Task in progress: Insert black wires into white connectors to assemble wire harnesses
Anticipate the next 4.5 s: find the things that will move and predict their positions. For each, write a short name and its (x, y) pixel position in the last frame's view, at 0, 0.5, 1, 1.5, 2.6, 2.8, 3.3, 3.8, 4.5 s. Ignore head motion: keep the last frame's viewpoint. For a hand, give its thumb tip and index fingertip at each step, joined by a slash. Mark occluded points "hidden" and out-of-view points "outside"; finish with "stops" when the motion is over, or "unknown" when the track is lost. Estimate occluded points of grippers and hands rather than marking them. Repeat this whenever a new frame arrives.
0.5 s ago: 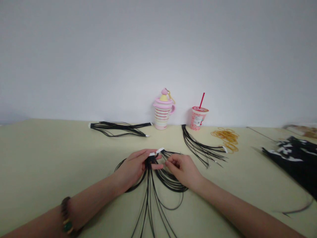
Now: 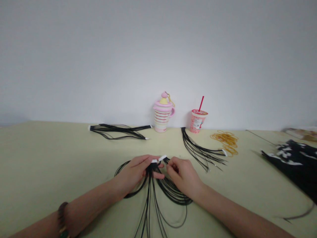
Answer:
black wire harness with white connectors: (154, 166) (154, 167) (153, 165) (149, 161) (155, 164) (154, 164) (151, 161) stops
left hand: (154, 159)/(162, 157) (156, 161)/(164, 160) (154, 158)/(162, 159) (149, 154)/(155, 152) (152, 157)/(161, 154) (153, 157)/(161, 154) (151, 153)/(156, 155) stops
right hand: (168, 167)/(169, 173) (169, 166)/(168, 171) (172, 157)/(170, 155) (164, 180)/(164, 172) (156, 178)/(156, 187) (158, 176)/(159, 185) (200, 136)/(197, 136) (171, 157)/(171, 160) (172, 170)/(173, 175)

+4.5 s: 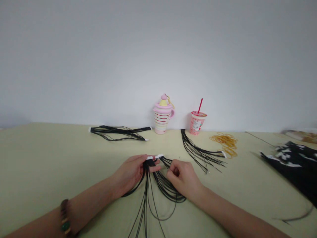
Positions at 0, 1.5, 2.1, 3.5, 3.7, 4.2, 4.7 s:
black wire harness with white connectors: (150, 163) (150, 162) (151, 164) (153, 168) stops
left hand: (151, 156)/(156, 158) (150, 155)/(156, 157) (151, 156)/(157, 157) (154, 160)/(162, 162) stops
right hand: (171, 172)/(172, 177) (169, 171)/(170, 177) (169, 171)/(169, 176) (167, 167)/(164, 172) (167, 167)/(162, 171) (167, 169)/(163, 173) (167, 168)/(167, 173)

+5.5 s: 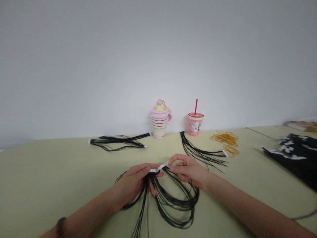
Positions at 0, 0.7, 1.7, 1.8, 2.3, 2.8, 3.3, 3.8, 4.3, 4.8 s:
black wire harness with white connectors: (152, 175) (149, 170) (153, 171) stops
left hand: (153, 167)/(161, 168) (149, 164)/(154, 161) (151, 165)/(158, 158) (151, 165)/(159, 158) (152, 165)/(159, 159) (151, 165)/(158, 159) (152, 166)/(158, 159) (153, 166)/(159, 158) stops
right hand: (170, 169)/(171, 166) (167, 179)/(163, 175) (154, 186)/(157, 196) (155, 185)/(158, 194) (159, 176)/(160, 186) (155, 188)/(154, 188) (159, 185)/(161, 193) (156, 187)/(157, 183) (158, 184)/(159, 181) (156, 185)/(158, 181)

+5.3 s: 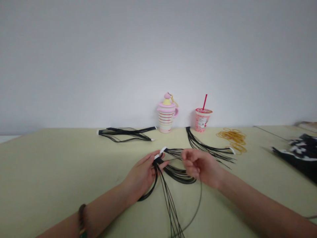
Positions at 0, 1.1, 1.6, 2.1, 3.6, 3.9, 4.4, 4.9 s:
black wire harness with white connectors: (158, 161) (159, 163) (160, 163) (160, 163) (165, 167) (165, 167) (151, 151) (152, 153)
left hand: (157, 156)/(161, 152) (159, 157)/(164, 154) (160, 158)/(165, 155) (160, 157)/(165, 154) (165, 159)/(171, 161) (164, 159)/(170, 158) (150, 143)/(158, 143) (154, 148)/(157, 145)
right hand: (190, 160)/(187, 158) (177, 168)/(181, 178) (177, 166)/(180, 177) (180, 165)/(179, 173) (179, 166)/(179, 174) (177, 165)/(178, 173) (187, 162)/(182, 159) (181, 169)/(180, 161)

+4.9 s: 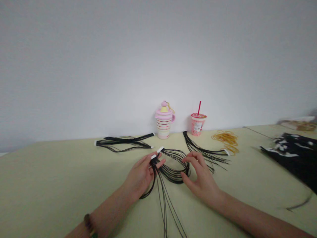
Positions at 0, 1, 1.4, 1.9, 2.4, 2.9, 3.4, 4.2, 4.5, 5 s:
black wire harness with white connectors: (155, 162) (164, 169) (163, 169) (163, 170) (162, 170) (162, 170) (162, 170) (163, 170) (163, 170) (159, 168)
left hand: (156, 156)/(158, 153) (163, 164)/(167, 161) (162, 162)/(166, 162) (161, 163)/(166, 163) (162, 163)/(167, 163) (162, 163)/(168, 162) (162, 163)/(167, 162) (163, 163)/(169, 162) (163, 164)/(169, 163) (160, 161)/(166, 160)
right hand: (183, 175)/(181, 167) (179, 193)/(174, 194) (203, 153)/(199, 153) (220, 124)/(215, 124) (181, 160)/(183, 166) (176, 173)/(178, 178) (177, 172)/(179, 178) (176, 172)/(178, 177) (175, 172)/(177, 177) (174, 170)/(174, 171)

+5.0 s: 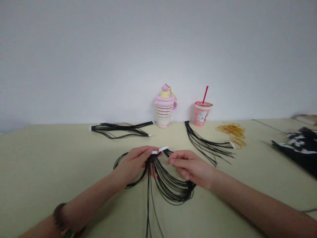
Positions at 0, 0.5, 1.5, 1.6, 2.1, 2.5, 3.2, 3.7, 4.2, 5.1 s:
left hand: (156, 150)/(163, 150) (153, 150)/(158, 146) (155, 151)/(160, 147) (155, 151)/(160, 146) (155, 150)/(161, 147) (155, 150)/(161, 148) (154, 151)/(160, 150) (158, 153)/(166, 153) stops
right hand: (171, 160)/(171, 162) (172, 171)/(167, 168) (163, 168)/(164, 176) (163, 167)/(164, 173) (161, 174)/(164, 172) (183, 140)/(181, 147) (189, 134)/(188, 138) (173, 167)/(176, 173) (173, 165)/(177, 173) (173, 163)/(172, 171)

